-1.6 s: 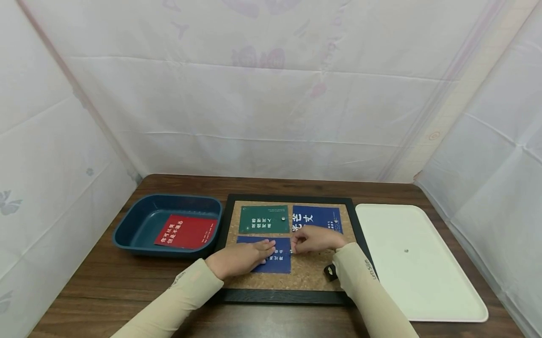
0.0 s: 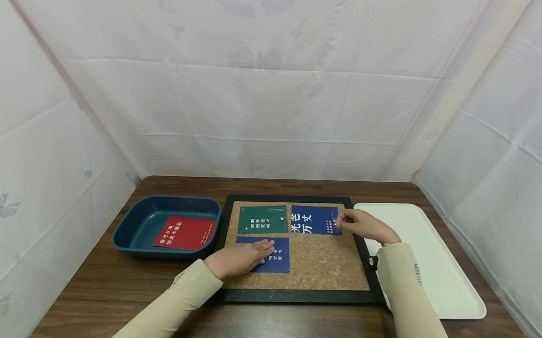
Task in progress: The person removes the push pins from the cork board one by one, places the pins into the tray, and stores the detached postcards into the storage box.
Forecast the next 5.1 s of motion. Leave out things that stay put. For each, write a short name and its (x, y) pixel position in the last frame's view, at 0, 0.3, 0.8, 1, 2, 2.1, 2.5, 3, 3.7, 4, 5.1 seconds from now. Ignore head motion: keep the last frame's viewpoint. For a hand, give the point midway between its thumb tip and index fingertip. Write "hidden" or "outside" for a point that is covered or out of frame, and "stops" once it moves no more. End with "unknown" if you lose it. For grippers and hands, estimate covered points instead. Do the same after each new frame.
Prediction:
silver push pin: (335, 224) (347, 223) (364, 224) (369, 224) (388, 231) (390, 232) (394, 235) (397, 238) stops
right hand: (332, 226) (344, 224) (361, 226) (365, 227) (385, 235) (387, 236) (392, 239) (395, 241) stops

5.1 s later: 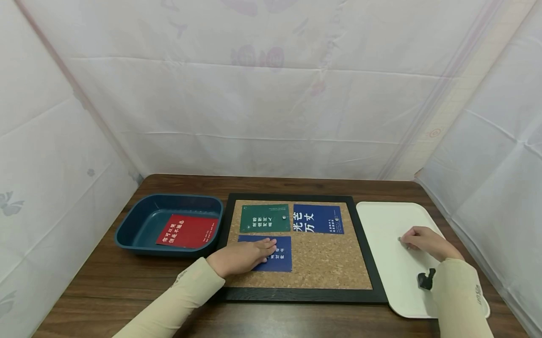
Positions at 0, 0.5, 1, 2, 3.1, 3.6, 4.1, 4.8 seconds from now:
right hand: (399, 242) (399, 242) (398, 242) (376, 217) (323, 218) (307, 223) (294, 231) (286, 237)

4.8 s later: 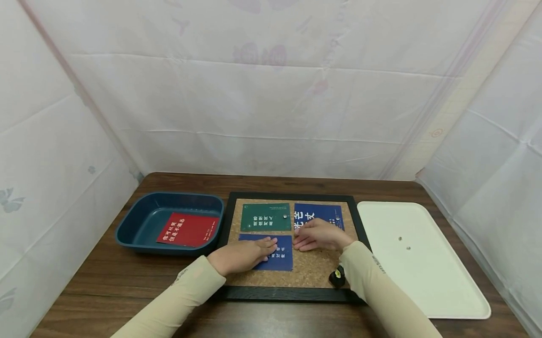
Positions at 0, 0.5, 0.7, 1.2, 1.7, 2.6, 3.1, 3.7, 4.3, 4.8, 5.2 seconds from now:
right hand: (287, 236) (287, 238) (287, 238) (287, 238) (286, 237) (283, 238) (280, 242) (281, 247) stops

